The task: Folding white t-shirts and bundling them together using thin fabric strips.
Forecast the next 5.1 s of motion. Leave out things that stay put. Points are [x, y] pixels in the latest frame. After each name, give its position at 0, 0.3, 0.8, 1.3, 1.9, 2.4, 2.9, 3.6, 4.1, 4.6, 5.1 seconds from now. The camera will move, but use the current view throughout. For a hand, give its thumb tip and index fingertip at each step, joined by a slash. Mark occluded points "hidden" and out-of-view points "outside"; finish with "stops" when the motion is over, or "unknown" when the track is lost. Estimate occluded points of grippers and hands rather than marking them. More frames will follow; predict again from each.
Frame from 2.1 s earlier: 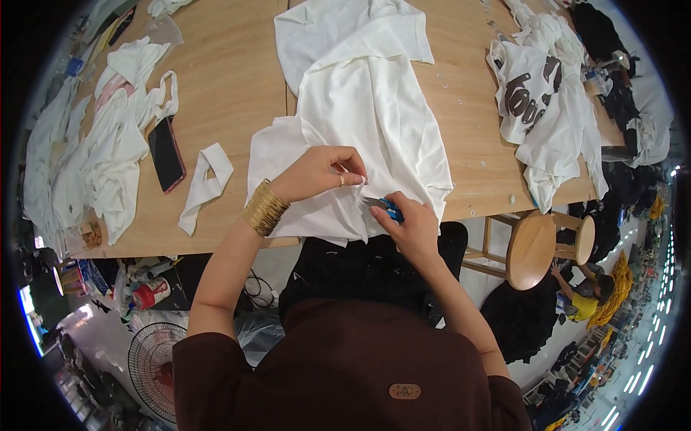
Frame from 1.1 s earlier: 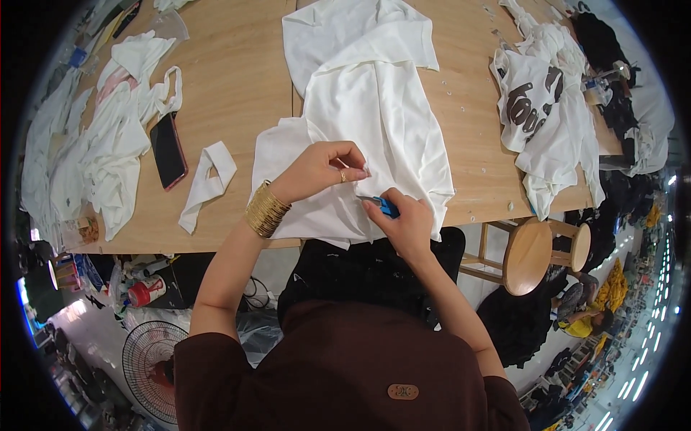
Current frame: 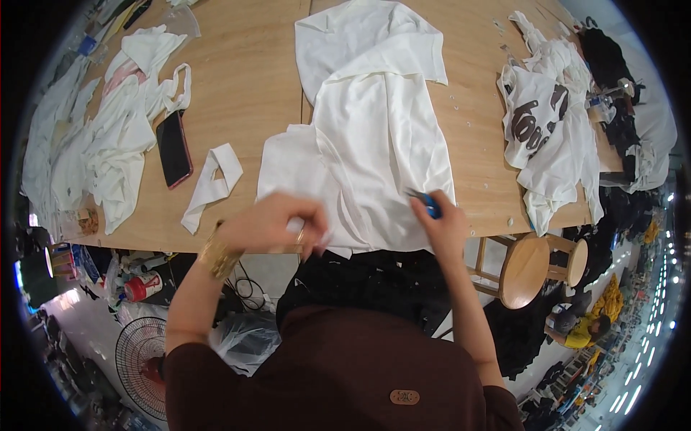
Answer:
white t-shirt: [369, 140] [367, 134] [358, 129] [361, 131] [362, 134] [433, 80] outside [376, 131] [370, 134] [379, 124] [383, 135]
blue thread snips: [426, 201] [469, 208] [422, 244] [432, 240] [414, 245] [574, 45] hidden [443, 196] [506, 167] stops
wide white fabric collar band: [214, 183] [214, 183] [214, 183] [214, 183] [214, 183] [214, 183] [214, 183] [214, 183] [253, 153] [399, 201] [399, 201]
left hand: [320, 242]/[322, 240] [265, 231]/[260, 218] [288, 222]/[270, 209] [279, 229]/[263, 229] [280, 218]/[269, 208] outside unknown
right hand: [413, 200]/[428, 204] [450, 204]/[464, 198] [418, 246]/[423, 220] [429, 233]/[424, 221] [419, 247]/[413, 224] [556, 70]/[555, 47] unknown

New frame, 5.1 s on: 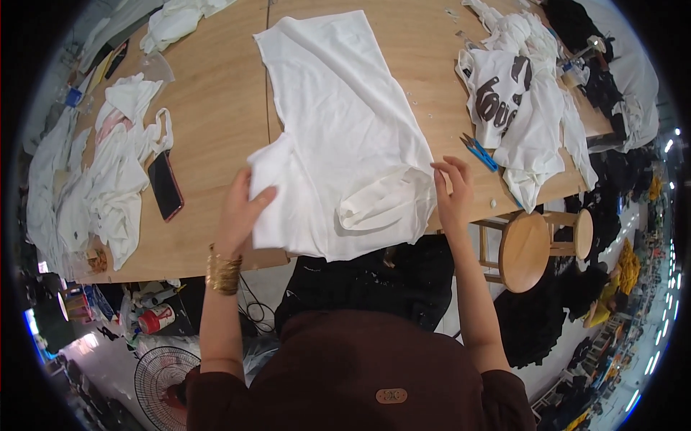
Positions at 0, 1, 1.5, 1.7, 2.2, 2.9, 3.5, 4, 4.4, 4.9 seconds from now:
white t-shirt: [345, 145] [357, 140] [335, 141] [335, 117] [309, 113] [312, 142] [337, 148] stops
small black label: hidden hidden hidden hidden hidden hidden hidden [184, 101] [350, 129] [358, 136]
thin white fabric strip: [162, 129] [162, 129] [162, 129] [162, 129] [162, 129] [162, 129] [163, 128] [186, 127] [214, 127] [214, 129]
left hand: [273, 184]/[265, 168] [337, 243]/[356, 233] [302, 165]/[304, 156] [278, 79]/[278, 81] [317, 124]/[299, 96] [164, 154]/[160, 153] [159, 149]/[157, 149] [181, 107]/[184, 106] [347, 136]/[342, 130] [292, 118]/[288, 108]
right hand: [436, 174]/[436, 166] [410, 241]/[390, 228] [373, 142]/[374, 125] [336, 67]/[341, 49] [336, 113]/[335, 90] [372, 159]/[371, 145] [408, 179]/[407, 171] [429, 184]/[429, 181] [416, 176]/[416, 173] [377, 149]/[370, 139]

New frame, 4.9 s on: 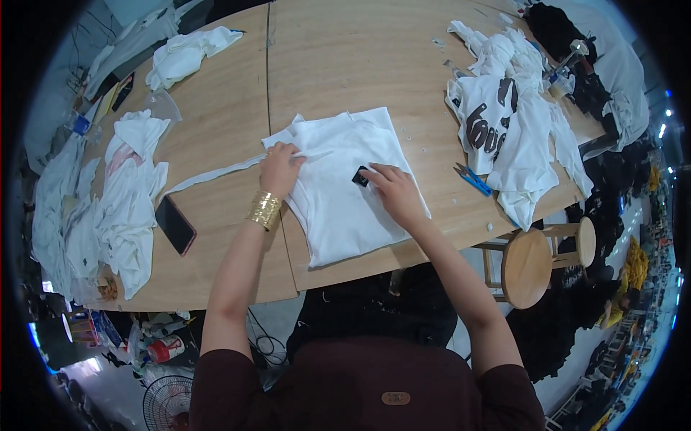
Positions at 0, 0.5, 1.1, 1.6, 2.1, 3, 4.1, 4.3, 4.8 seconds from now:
white t-shirt: [343, 194] [343, 194] [353, 183] [344, 177] [351, 179] [353, 160] [344, 152] [308, 186] [183, 295]
small black label: [361, 177] [354, 189] [354, 189] [354, 189] hidden hidden hidden hidden hidden
thin white fabric strip: [227, 169] [211, 182] [207, 185] [207, 185] [207, 185] [207, 185] [207, 185] [207, 185] [197, 188]
left hand: [299, 159]/[295, 149] [220, 211]/[207, 187] [327, 216]/[322, 210] [345, 235]/[342, 212] [343, 223]/[344, 207] [340, 167]/[338, 157] [330, 157]/[310, 146] [301, 188]/[304, 182] [188, 288]/[200, 280]
right hand: [379, 185]/[372, 177] [379, 208]/[373, 185] [413, 204]/[417, 205] [383, 222]/[376, 208] [379, 203]/[383, 193] [360, 179]/[365, 169] [340, 169]/[358, 164] [309, 198]/[312, 194] [237, 193]/[232, 188]

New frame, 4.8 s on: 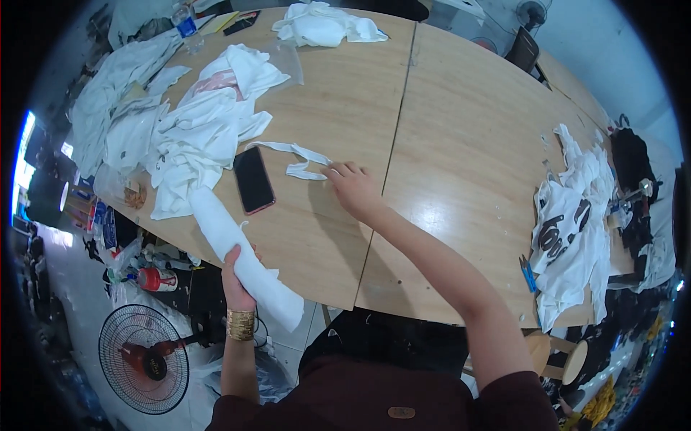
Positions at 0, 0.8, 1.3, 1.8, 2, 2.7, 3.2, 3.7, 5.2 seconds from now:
white t-shirt: [246, 259] [382, 208] [430, 208] [447, 231] [443, 290] [416, 270] [415, 272] [418, 263] [421, 257]
thin white fabric strip: [304, 159] [433, 250] [346, 193] [462, 283] [472, 286] [434, 299] [435, 269] [448, 263] [441, 281]
left hand: [237, 247]/[251, 245] [393, 233]/[387, 213] [435, 225]/[429, 205] [452, 254]/[452, 235] [429, 289]/[443, 275] [438, 275]/[433, 259] [424, 267]/[422, 264] [438, 253]/[431, 244] [428, 273]/[421, 279]
right hand: [335, 186]/[331, 178] [461, 259]/[460, 264] [490, 279]/[500, 253] [459, 295]/[463, 289] [464, 286]/[469, 280] [426, 313]/[432, 312] [433, 268]/[436, 270] [433, 265]/[437, 269] [442, 282]/[433, 273]

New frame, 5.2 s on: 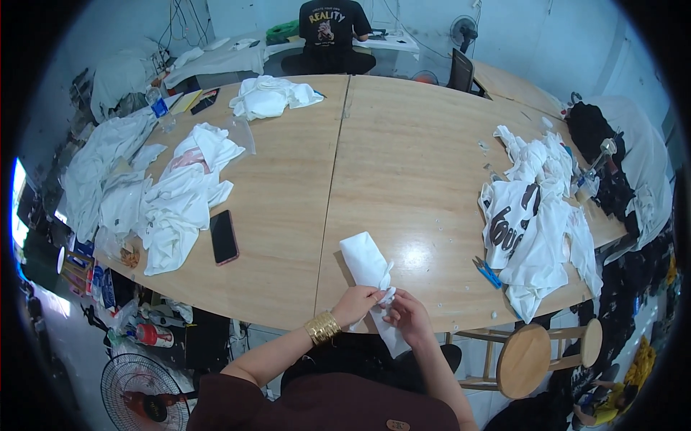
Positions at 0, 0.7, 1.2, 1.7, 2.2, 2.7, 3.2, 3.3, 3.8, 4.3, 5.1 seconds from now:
white t-shirt: [375, 280] [390, 307] [390, 307] [390, 307] [390, 307] [390, 307] [390, 307] [390, 307] [446, 301] [490, 331] [503, 256]
thin white fabric strip: [387, 293] [404, 300] [401, 288] [379, 296] [385, 300] [386, 311] [387, 295] [387, 295] [448, 307] [499, 339] [504, 259]
left hand: [382, 293]/[379, 300] [374, 296]/[372, 299] [393, 292]/[394, 292] [389, 286]/[383, 296] [395, 296]/[387, 293] [403, 292]/[404, 302] [373, 286]/[377, 287] [366, 284]/[368, 285] [384, 276]/[387, 261] stops
right hand: [395, 297]/[386, 291] [434, 298]/[440, 306] [407, 272]/[399, 280] [394, 297]/[395, 291] [399, 299]/[400, 292] [404, 299]/[410, 296] [401, 298]/[408, 299] [407, 304]/[413, 305] [435, 310]/[446, 290] [484, 348]/[482, 325] [500, 264]/[495, 245]

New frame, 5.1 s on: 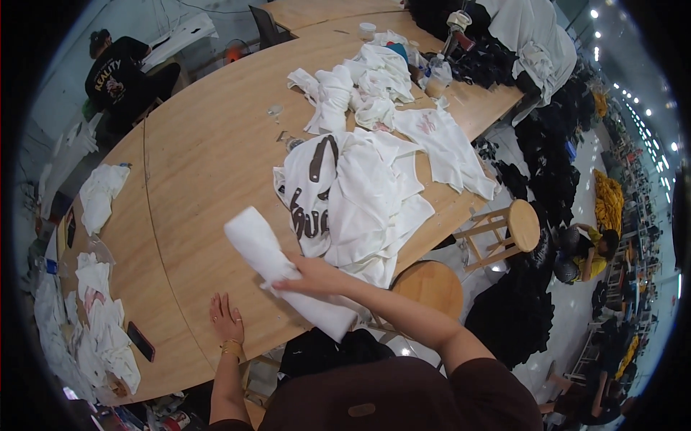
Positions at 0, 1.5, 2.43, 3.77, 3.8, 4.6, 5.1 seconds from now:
white t-shirt: [283, 272] [219, 227] stops
thin white fabric strip: [276, 283] [215, 220] [215, 220] [215, 220] [215, 220] hidden hidden
tied white shirt bundle: [306, 84] [306, 84] [218, 223] [218, 253] [218, 253] hidden hidden
tied white shirt bundle: hidden [320, 87] [320, 87] [251, 127] [246, 139] [218, 203] [218, 203]
small crumpled white shirt bundle: [374, 113] [374, 113] [374, 113] [374, 113] [374, 113] [367, 112] [275, 117]
left hand: [234, 311]/[224, 295] [203, 292]/[190, 290] [210, 284]/[199, 286] [216, 282]/[206, 282] [217, 280]/[208, 280] [202, 260]/[182, 258] [221, 214]/[198, 201]
right hand: [281, 285]/[284, 251] [256, 151]/[257, 145] [261, 244]/[253, 230] [285, 142]/[281, 146] [283, 158]/[277, 161] [366, 114]/[384, 100] [285, 130]/[288, 106]

